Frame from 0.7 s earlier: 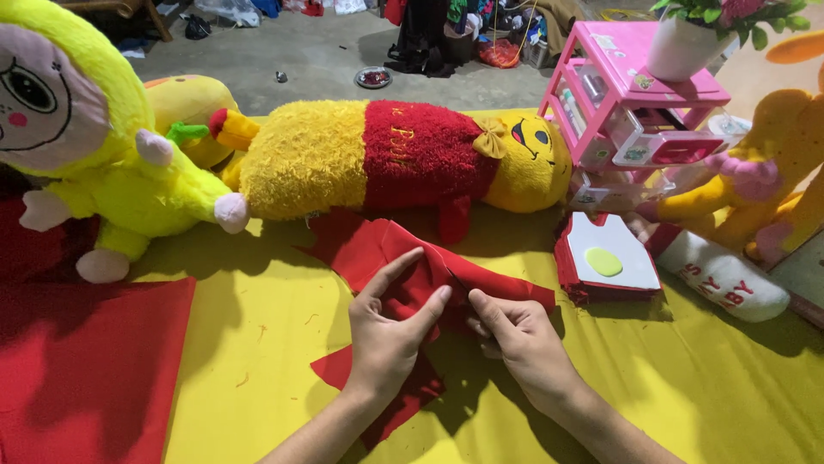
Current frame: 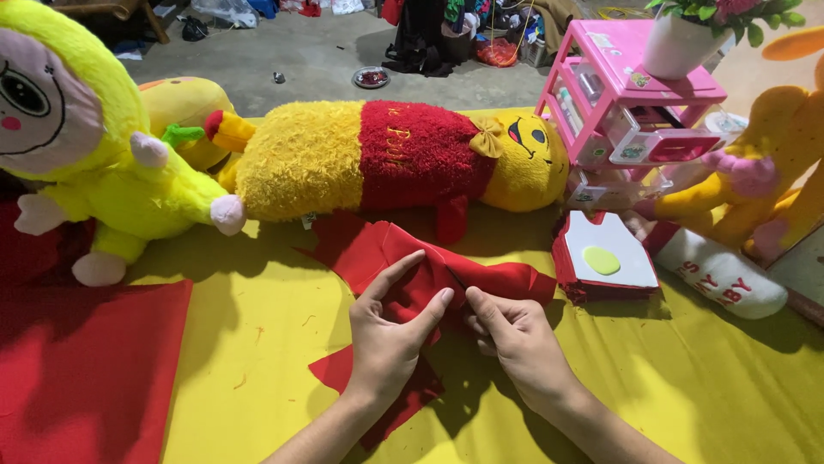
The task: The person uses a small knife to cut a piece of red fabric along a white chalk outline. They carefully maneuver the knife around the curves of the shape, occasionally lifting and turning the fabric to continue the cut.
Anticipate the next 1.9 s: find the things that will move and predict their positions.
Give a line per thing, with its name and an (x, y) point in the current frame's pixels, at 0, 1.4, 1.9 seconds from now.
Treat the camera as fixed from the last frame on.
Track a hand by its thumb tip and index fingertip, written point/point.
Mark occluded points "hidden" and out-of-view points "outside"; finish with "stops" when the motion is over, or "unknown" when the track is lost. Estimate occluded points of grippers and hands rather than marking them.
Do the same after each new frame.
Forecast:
left hand: (450, 293)/(424, 254) (448, 294)/(436, 261) (457, 304)/(443, 261)

